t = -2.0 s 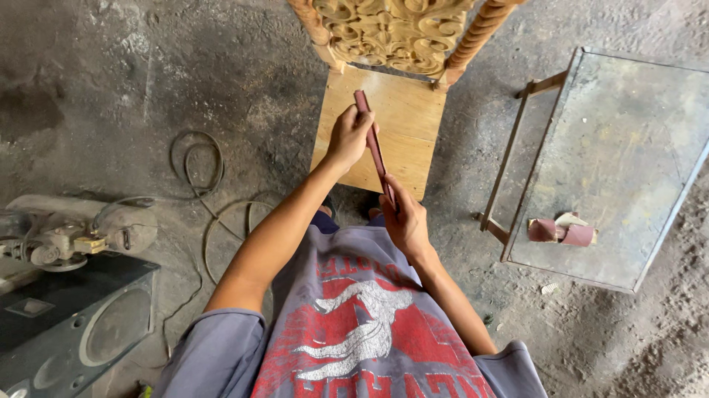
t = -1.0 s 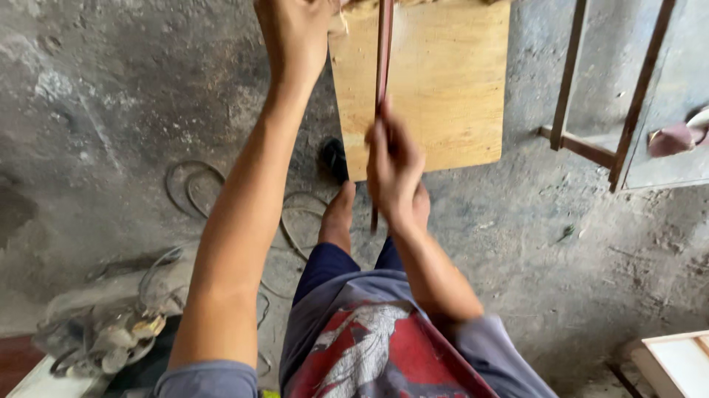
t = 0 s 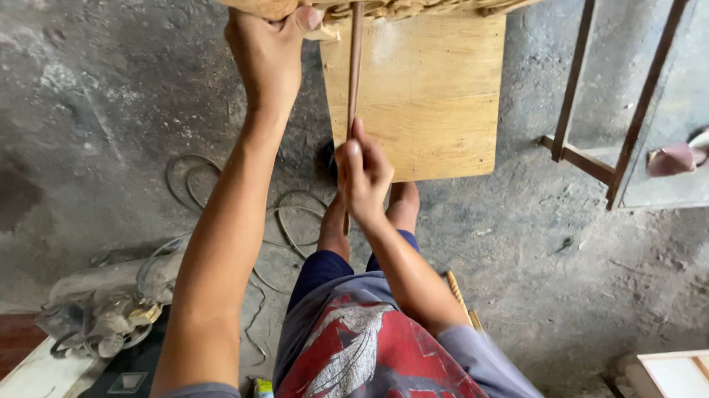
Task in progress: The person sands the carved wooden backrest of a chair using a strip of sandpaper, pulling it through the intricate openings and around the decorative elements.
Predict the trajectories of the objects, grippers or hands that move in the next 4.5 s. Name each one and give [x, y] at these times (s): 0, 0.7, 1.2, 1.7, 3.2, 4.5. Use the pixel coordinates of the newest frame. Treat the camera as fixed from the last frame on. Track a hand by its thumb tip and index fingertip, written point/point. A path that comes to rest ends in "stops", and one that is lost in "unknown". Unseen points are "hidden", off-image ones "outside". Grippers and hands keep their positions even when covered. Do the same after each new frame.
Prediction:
stick wrapped in maroon sandpaper: [352, 111] [396, 100] [373, 86] [369, 104] [343, 97] [367, 81]
left hand: [317, 2]/[303, 9] [325, 12]/[303, 31] [326, 13]/[301, 31] outside/[301, 2] [313, 11]/outside [325, 4]/outside
right hand: [353, 122]/[355, 97] [393, 105]/[390, 92] [379, 69]/[367, 49] [380, 102]/[365, 93] [352, 87]/[338, 75] [366, 79]/[362, 58]

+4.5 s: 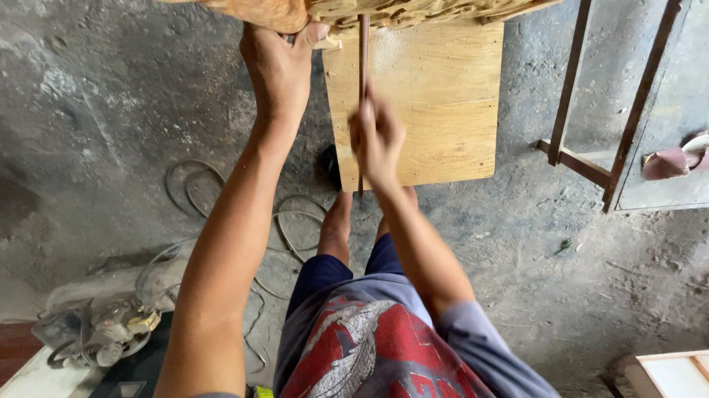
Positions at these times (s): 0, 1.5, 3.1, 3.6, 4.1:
stick wrapped in maroon sandpaper: [363, 97] [402, 96] [395, 114] [398, 39] [395, 100]
left hand: [322, 24]/[293, 10] [343, 24]/outside outside unknown
right hand: [363, 96]/[359, 74] [400, 102]/[403, 75] [390, 143]/[399, 99] [392, 72]/[400, 35] [388, 129]/[396, 102]

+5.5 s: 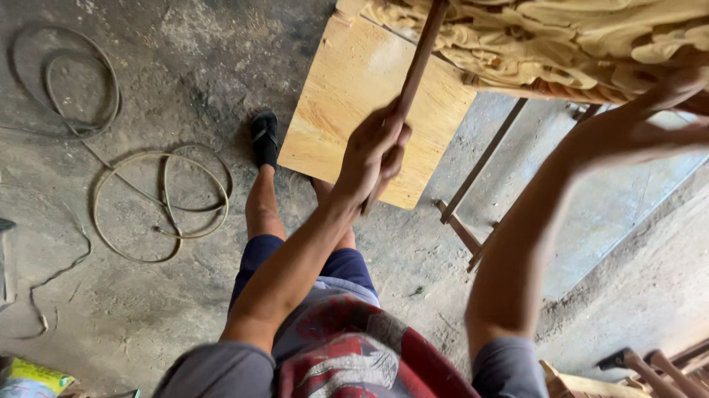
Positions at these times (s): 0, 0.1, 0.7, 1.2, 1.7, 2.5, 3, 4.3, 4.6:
stick wrapped in maroon sandpaper: [407, 99] [412, 78] [403, 113] [431, 80] [414, 117] [414, 47] [418, 70] [434, 152] [490, 109]
left hand: [402, 102]/[418, 88] [407, 90]/[421, 79] [400, 115]/[410, 104] [435, 65]/[439, 90] [414, 114]/[426, 116] [408, 75]/[416, 32] [416, 97]/[413, 66] [450, 136]/[451, 126] [498, 121]/[507, 98]
right hand: [551, 68]/[627, 51] [502, 75]/[574, 60] [543, 39]/[657, 47] [541, 61]/[619, 44] [528, 47]/[597, 46] [527, 24]/[585, 32] [526, 32]/[598, 28] [549, 95]/[614, 96] [599, 142]/[609, 144]

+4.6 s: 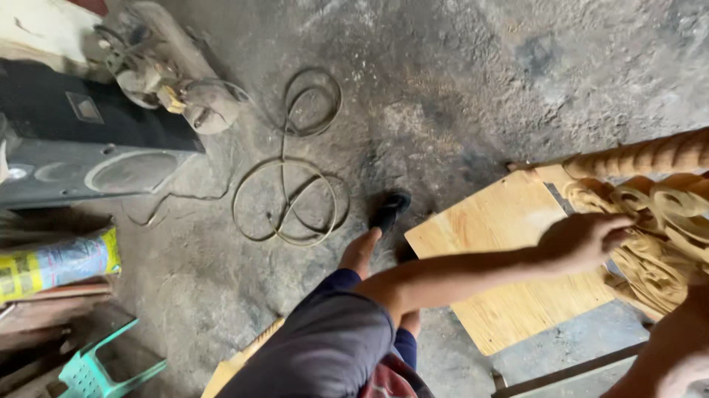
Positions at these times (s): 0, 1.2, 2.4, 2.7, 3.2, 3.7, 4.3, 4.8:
stick wrapped in maroon sandpaper: [615, 227] [566, 213] [576, 162] [578, 180] [564, 172] [557, 186] [566, 152] [386, 135]
left hand: [621, 237]/[632, 225] [576, 198]/[590, 177] [579, 158]/[582, 166] [565, 192]/[580, 169] [573, 171]/[585, 147] [553, 186]/[564, 178] [543, 166]/[575, 141] [372, 163]/[372, 148]
right hand: [688, 293]/[691, 300] [660, 207]/outside [650, 198]/[708, 216] [659, 195]/outside [648, 193]/[694, 216] [645, 193]/[699, 218] [655, 185]/[694, 207] [591, 200]/[661, 195]

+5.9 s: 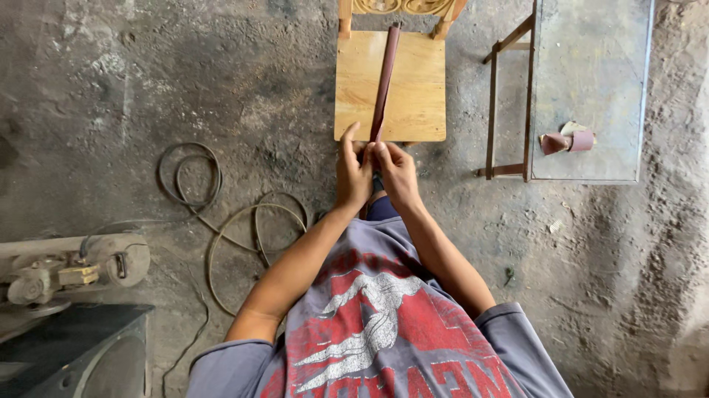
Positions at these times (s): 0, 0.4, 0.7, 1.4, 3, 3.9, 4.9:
stick wrapped in maroon sandpaper: [381, 99] [425, 81] [429, 82] [420, 30] [423, 32] [421, 34] [414, 38]
left hand: [372, 147]/[358, 126] [385, 77]/[389, 78] [410, 29]/[418, 34] outside outside unknown
right hand: [378, 148]/[369, 148] [433, 98]/[420, 105] [440, 101]/[427, 108] [417, 30]/[415, 34] [424, 37]/[423, 34] [421, 33]/[418, 34] [418, 35]/[406, 42]

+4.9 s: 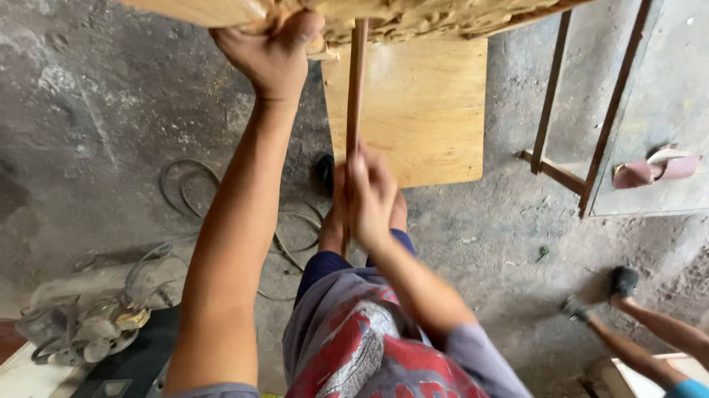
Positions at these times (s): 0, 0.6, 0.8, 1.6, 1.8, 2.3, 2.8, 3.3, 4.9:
stick wrapped in maroon sandpaper: [353, 133] [344, 136] [347, 112] [351, 156] [367, 141] [365, 125] [377, 118] [371, 99] [369, 109]
left hand: [299, 36]/[264, 10] [278, 24]/[257, 11] [285, 34]/[261, 24] [304, 23]/[291, 5] [301, 30]/[291, 1] [310, 34]/[299, 23] unknown
right hand: [354, 140]/[344, 136] [346, 154]/[353, 125] [347, 120]/[347, 93] [342, 174]/[350, 159] [368, 143]/[365, 136] [367, 133]/[363, 121] [381, 124]/[379, 98] [370, 114]/[367, 93] [368, 121]/[366, 104]

